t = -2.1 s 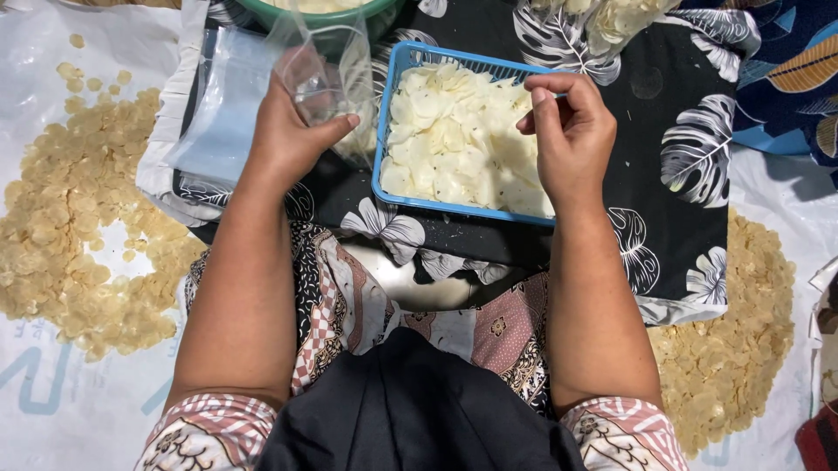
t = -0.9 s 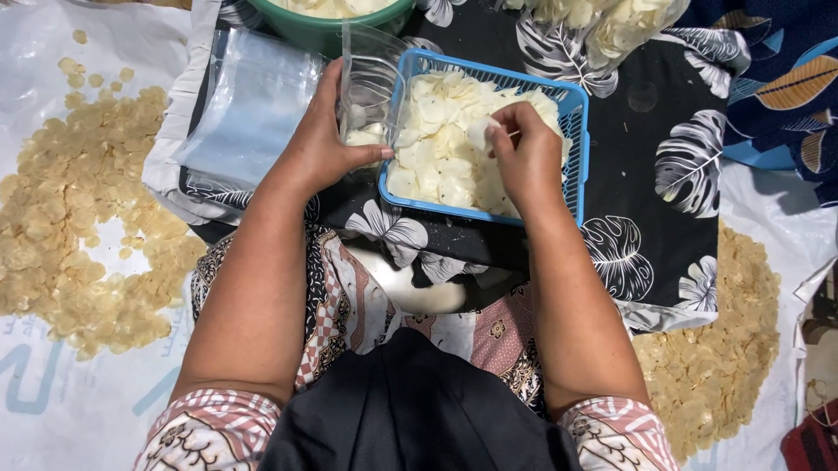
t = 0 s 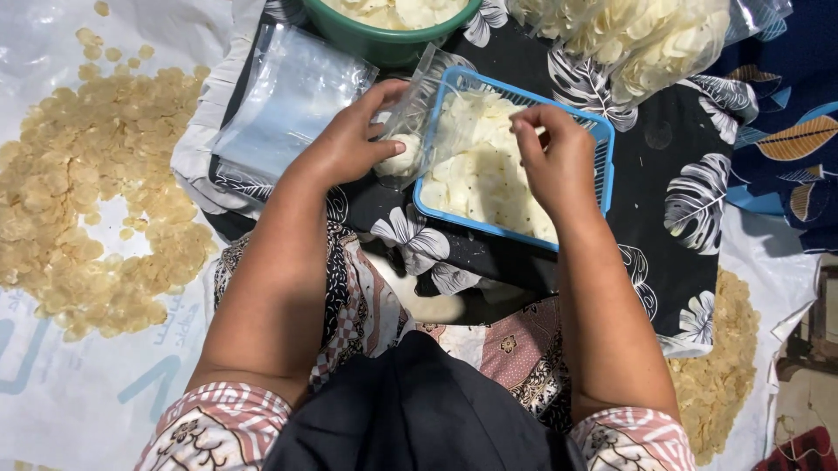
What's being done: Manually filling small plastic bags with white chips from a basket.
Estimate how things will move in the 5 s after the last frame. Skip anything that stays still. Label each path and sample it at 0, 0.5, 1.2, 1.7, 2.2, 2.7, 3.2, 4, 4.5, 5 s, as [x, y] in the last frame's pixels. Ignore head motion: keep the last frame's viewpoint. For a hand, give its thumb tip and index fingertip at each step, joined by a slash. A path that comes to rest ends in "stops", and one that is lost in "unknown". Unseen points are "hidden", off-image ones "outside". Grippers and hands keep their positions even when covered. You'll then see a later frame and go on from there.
thin white chip: hidden hidden hidden hidden hidden [475, 124] [512, 98] hidden hidden hidden
left hand: [393, 154]/[406, 90] [369, 130]/[399, 83] [359, 118]/[378, 75] [341, 72]/[337, 39] [363, 92]/[367, 38] [413, 165]/[395, 75] [406, 164]/[396, 82] stops
right hand: [518, 126]/[516, 124] [506, 179]/[510, 173] [477, 98]/[474, 97] [494, 120]/[492, 119] [469, 148]/[456, 119] [484, 138]/[490, 128] [518, 113]/[525, 103] [476, 144]/[474, 118] [490, 137]/[486, 134] [503, 120]/[515, 116]

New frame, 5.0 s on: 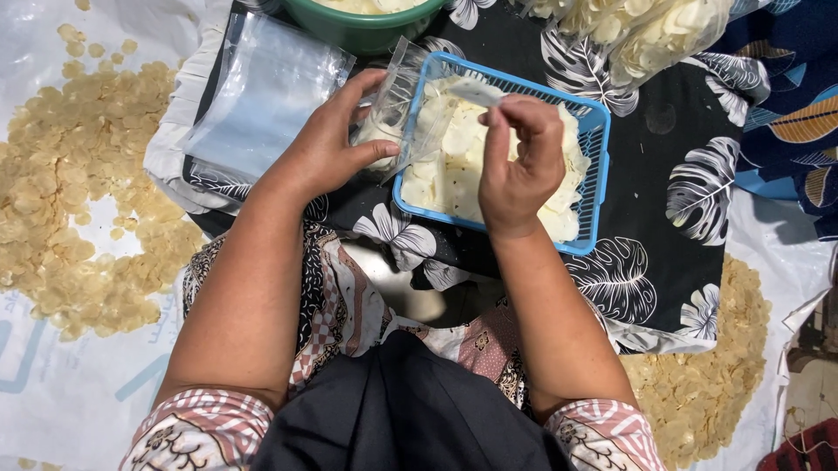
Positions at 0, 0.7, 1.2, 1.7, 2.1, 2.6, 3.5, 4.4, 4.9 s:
thin white chip: hidden hidden hidden hidden hidden hidden hidden [554, 107] [459, 101]
right hand: [491, 113]/[503, 109] [473, 159]/[459, 115] [475, 120]/[477, 120] [481, 120]/[482, 106] [481, 113]/[472, 98] [450, 143]/[440, 125] [455, 117]/[450, 111] [548, 121]/[550, 120] [476, 118]/[488, 101]

